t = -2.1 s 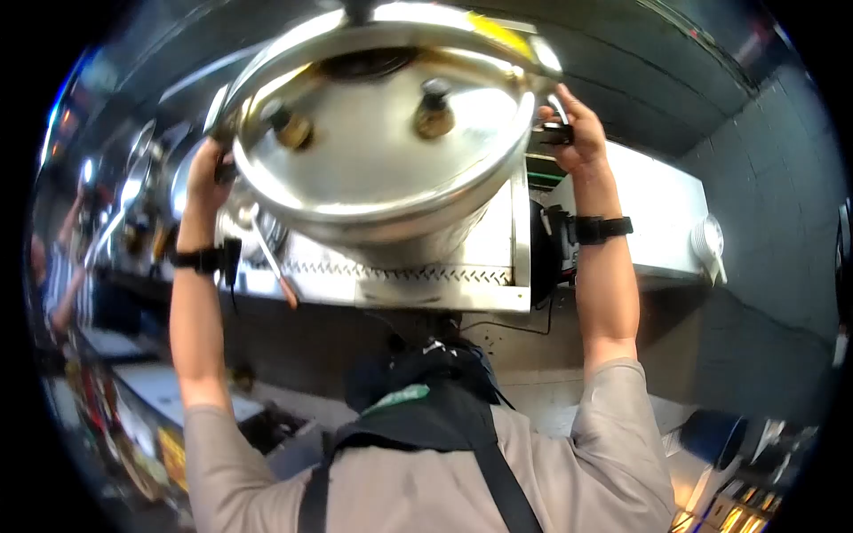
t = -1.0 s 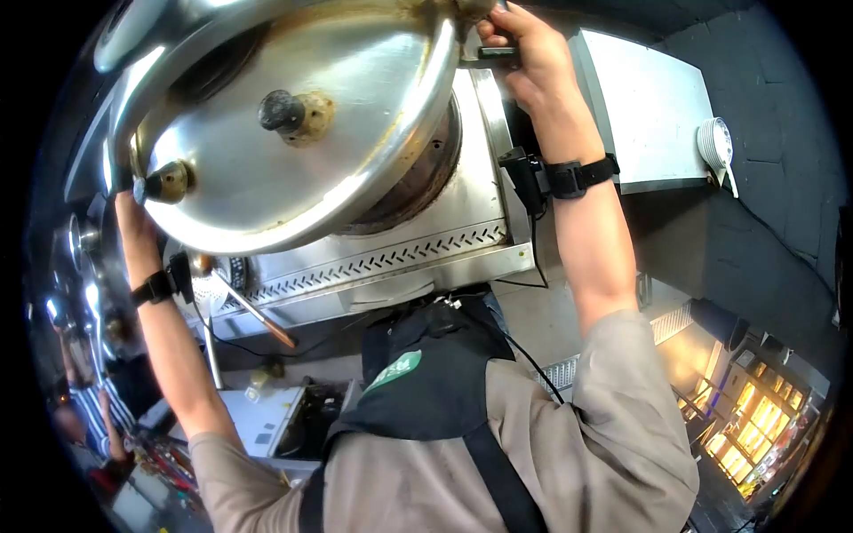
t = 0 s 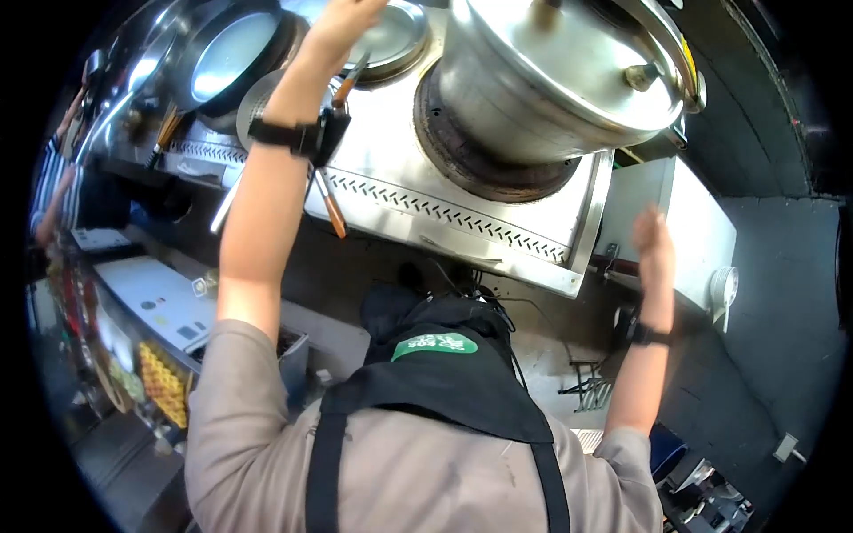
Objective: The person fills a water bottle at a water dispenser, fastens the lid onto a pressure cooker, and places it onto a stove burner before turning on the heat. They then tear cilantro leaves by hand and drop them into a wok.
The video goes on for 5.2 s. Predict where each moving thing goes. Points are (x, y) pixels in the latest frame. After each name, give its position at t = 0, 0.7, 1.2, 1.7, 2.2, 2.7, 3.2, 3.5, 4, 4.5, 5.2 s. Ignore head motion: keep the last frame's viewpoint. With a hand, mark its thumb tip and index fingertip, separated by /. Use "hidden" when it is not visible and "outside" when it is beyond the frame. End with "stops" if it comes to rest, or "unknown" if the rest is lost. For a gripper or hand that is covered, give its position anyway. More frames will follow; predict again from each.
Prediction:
stove control knob: hidden hidden hidden hidden hidden hidden (356, 240) (350, 250) (343, 257) (313, 302) (313, 302)
left hand: outside (364, 340)/(363, 332) (426, 345)/(423, 333) (425, 337)/(424, 328) (412, 311)/(406, 307) (378, 379)/(377, 374) (365, 416)/(366, 412) (385, 412)/(387, 409) (376, 411)/(377, 408) (365, 426)/(363, 424) (350, 463)/(350, 460)
right hand: (658, 215)/(646, 207) (570, 319)/(564, 314) (583, 325)/(576, 320) (578, 321)/(571, 316) (562, 349)/(558, 346) (445, 333)/(446, 324) (378, 275)/(377, 264) (367, 243)/(365, 234) (367, 242)/(366, 229) (404, 305)/(407, 301) (410, 347)/(409, 340)

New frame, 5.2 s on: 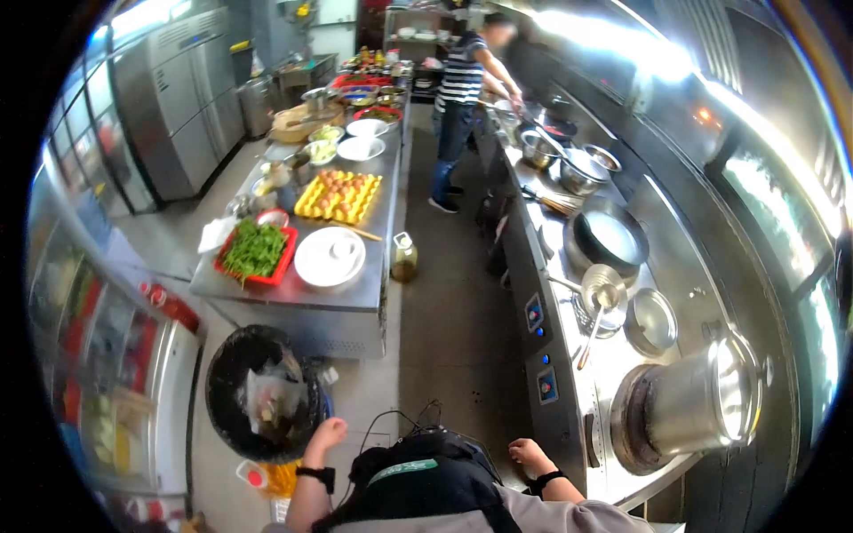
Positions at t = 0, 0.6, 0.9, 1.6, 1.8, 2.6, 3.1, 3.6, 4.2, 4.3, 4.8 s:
small bunch of cilantro: hidden hidden hidden hidden hidden hidden (233, 232) (223, 210) (216, 186) (213, 174) (223, 108)
left hand: (346, 427)/(345, 426) (322, 499)/(320, 499) outside (142, 529)/(140, 524) (122, 503)/(122, 499) (107, 306)/(112, 302) (146, 236)/(151, 235) (171, 188)/(175, 187) (202, 165)/(207, 167) (206, 161)/(210, 162) (216, 112)/(226, 106)
right hand: (510, 448)/(509, 446) (467, 422)/(465, 426) (370, 450)/(370, 451) (164, 495)/(167, 494) (119, 467)/(122, 467) (167, 265)/(172, 266) (229, 232)/(233, 236) (221, 210)/(223, 210) (211, 182)/(213, 182) (209, 171)/(210, 170) (222, 110)/(225, 105)

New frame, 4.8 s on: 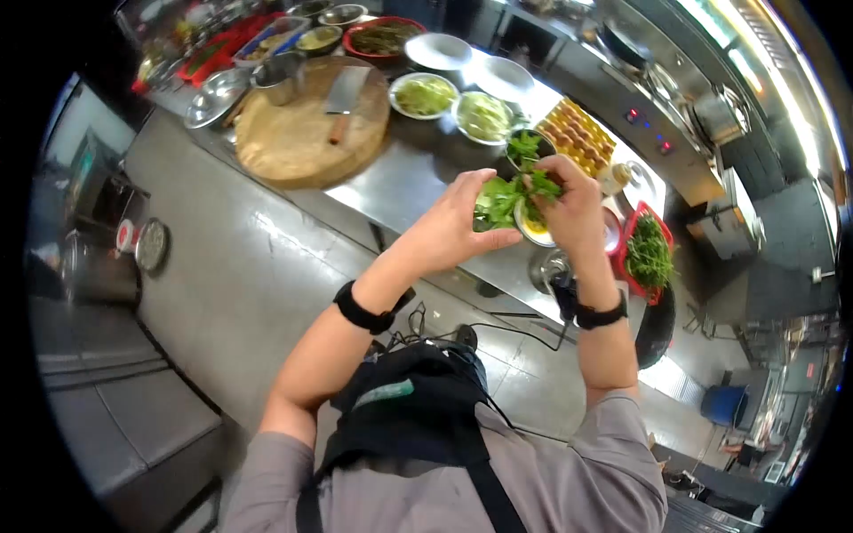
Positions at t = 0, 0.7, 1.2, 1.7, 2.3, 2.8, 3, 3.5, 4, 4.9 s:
small bunch of cilantro: (517, 187) (309, 79) (301, 69) (304, 61) (295, 52) (304, 61) (304, 63) (304, 66) (369, 153) (649, 449)
left hand: (505, 224)/(497, 176) (284, 108)/(289, 107) (285, 81)/(287, 92) (279, 77)/(272, 83) (270, 51)/(274, 49) (291, 74)/(300, 74) (291, 76)/(299, 75) (272, 65)/(277, 66) (351, 158)/(354, 155) (650, 443)/(654, 442)
right hand: (537, 191)/(540, 168) (321, 67)/(323, 61) (314, 57)/(314, 53) (322, 51)/(321, 52) (320, 48)/(320, 46) (314, 51)/(315, 47) (308, 54)/(309, 50) (339, 71)/(334, 68) (373, 146)/(368, 151) (647, 445)/(642, 450)

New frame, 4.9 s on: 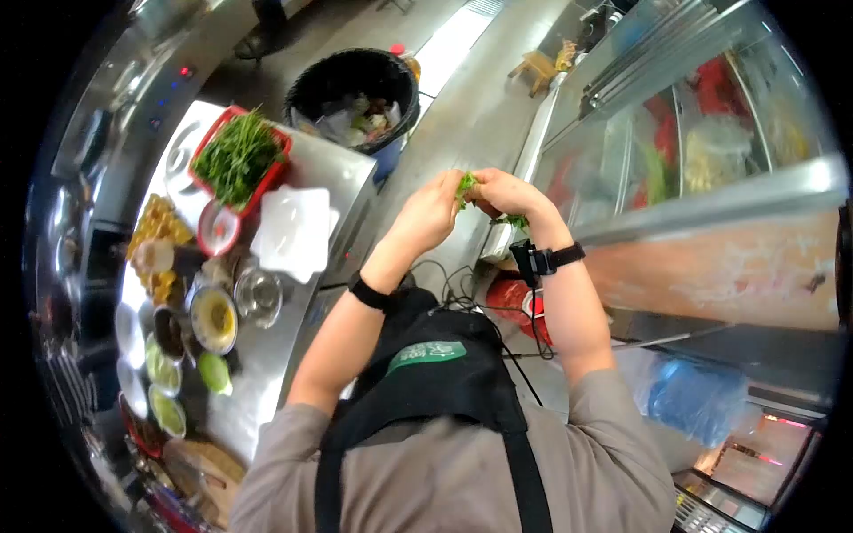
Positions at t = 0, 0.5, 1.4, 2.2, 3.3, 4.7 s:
small bunch of cilantro: (472, 195) (522, 39) outside outside (136, 47) (41, 271)
left hand: (457, 200)/(459, 185) (511, 42)/(507, 41) outside outside (137, 46)/(131, 48) (42, 270)/(42, 272)
right hand: (463, 196)/(471, 205) (515, 36)/(518, 41) outside outside (130, 55)/(133, 53) unknown

